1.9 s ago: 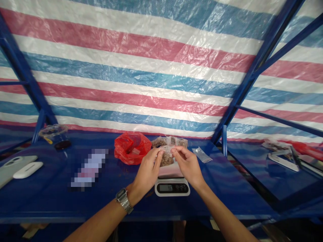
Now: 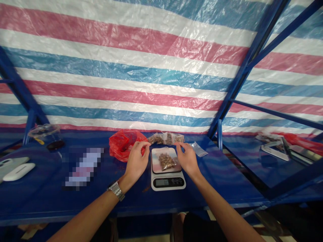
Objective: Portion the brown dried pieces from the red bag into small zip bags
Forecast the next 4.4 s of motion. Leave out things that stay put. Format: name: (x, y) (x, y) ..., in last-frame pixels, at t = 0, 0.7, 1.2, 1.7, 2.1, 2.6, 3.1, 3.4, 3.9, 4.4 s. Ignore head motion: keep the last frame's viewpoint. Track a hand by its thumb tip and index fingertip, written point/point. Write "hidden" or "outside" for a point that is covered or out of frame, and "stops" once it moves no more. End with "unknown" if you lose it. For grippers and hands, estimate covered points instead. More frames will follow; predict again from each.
filled small clear zip bag: (167, 161) (167, 161) (164, 161) (165, 155) (163, 154) (162, 155) (163, 156) (162, 157) (163, 159) (165, 151)
left hand: (148, 146)/(151, 146) (149, 146)/(152, 147) (154, 151)/(153, 154) (156, 149)/(156, 151) (158, 147)/(160, 147) (157, 145)/(158, 147) (160, 148)/(162, 148) (162, 149)/(162, 150) (158, 150)/(159, 153) (151, 143)/(153, 141)
right hand: (178, 144)/(174, 144) (170, 147)/(170, 149) (167, 149)/(168, 152) (167, 147)/(167, 148) (168, 145)/(168, 147) (168, 145)/(167, 148) (167, 146)/(165, 150) (164, 148)/(163, 150) (163, 149)/(161, 152) (171, 142)/(170, 142)

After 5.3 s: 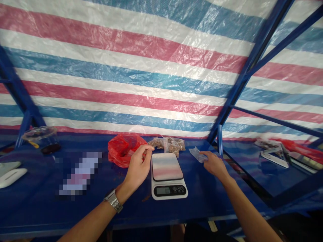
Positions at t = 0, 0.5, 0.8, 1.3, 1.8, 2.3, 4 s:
small clear zip bag: (198, 155) (162, 161) (153, 160) (144, 162) (139, 168) (112, 152) (116, 154)
red plastic bag: (126, 149) (126, 149) (126, 149) (126, 149) (126, 149) (126, 149) (138, 158)
left hand: (150, 149)/(154, 150) (169, 170)/(162, 144) (159, 165)/(155, 146) (147, 167)/(149, 156) (141, 177)/(149, 158) (120, 150)/(116, 148) (126, 154)/(122, 151)
right hand: (205, 160)/(199, 153) (169, 157)/(167, 156) (159, 155)/(157, 153) (147, 158)/(150, 160) (144, 172)/(138, 172) (137, 145)/(130, 145) (143, 164)/(138, 158)

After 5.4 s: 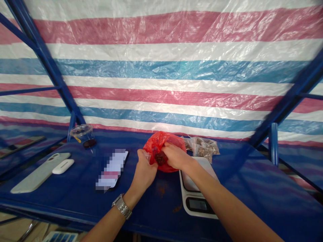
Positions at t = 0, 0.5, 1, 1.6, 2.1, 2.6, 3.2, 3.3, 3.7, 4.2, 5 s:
small clear plastic scoop cup: (160, 158) (162, 156) (161, 157) (159, 149) (155, 149) (151, 148) (162, 154) (164, 154) (167, 153) (164, 153) (159, 159)
left hand: (155, 163)/(148, 154) (154, 157)/(145, 149) (154, 158)/(144, 150) (152, 152)/(151, 143) (153, 153)/(150, 147) (153, 152)/(150, 147) (151, 158)/(146, 151) (150, 161)/(147, 152) (155, 161)/(152, 151) (155, 155)/(147, 145) (152, 160)/(146, 143)
right hand: (169, 158)/(159, 153) (168, 158)/(159, 158) (167, 161)/(158, 159) (162, 152)/(156, 147) (155, 153)/(147, 150) (155, 149)/(143, 149) (170, 157)/(163, 159) (171, 155)/(164, 155) (173, 154)/(164, 150) (171, 154)/(161, 152) (165, 161)/(156, 155)

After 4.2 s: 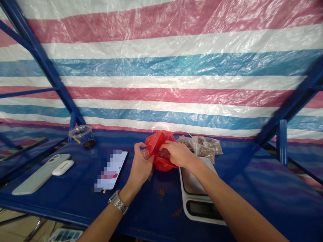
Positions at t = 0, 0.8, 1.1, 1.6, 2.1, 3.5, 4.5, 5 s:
red plastic bag: (161, 151) (164, 156) (164, 154) (162, 152) (160, 152) (162, 156) stops
small clear plastic scoop cup: (164, 153) (158, 160) (158, 157) (163, 155) (164, 156) (165, 156) stops
left hand: (154, 156)/(146, 146) (151, 161)/(145, 143) (149, 161)/(144, 143) (151, 165)/(150, 146) (153, 161)/(148, 146) (159, 165)/(148, 143) (160, 168)/(152, 145) (159, 166)/(149, 147)
right hand: (171, 155)/(161, 152) (164, 162)/(155, 156) (163, 161)/(155, 155) (170, 157)/(161, 151) (169, 158)/(160, 156) (171, 158)/(160, 151) (172, 159)/(164, 153) (170, 162)/(161, 154)

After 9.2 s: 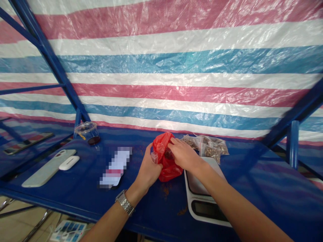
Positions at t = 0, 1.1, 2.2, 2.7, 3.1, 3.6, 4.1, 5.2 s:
small clear plastic scoop cup: hidden (170, 159) (171, 151) (170, 151) (167, 146) (163, 152) (172, 149) (157, 149)

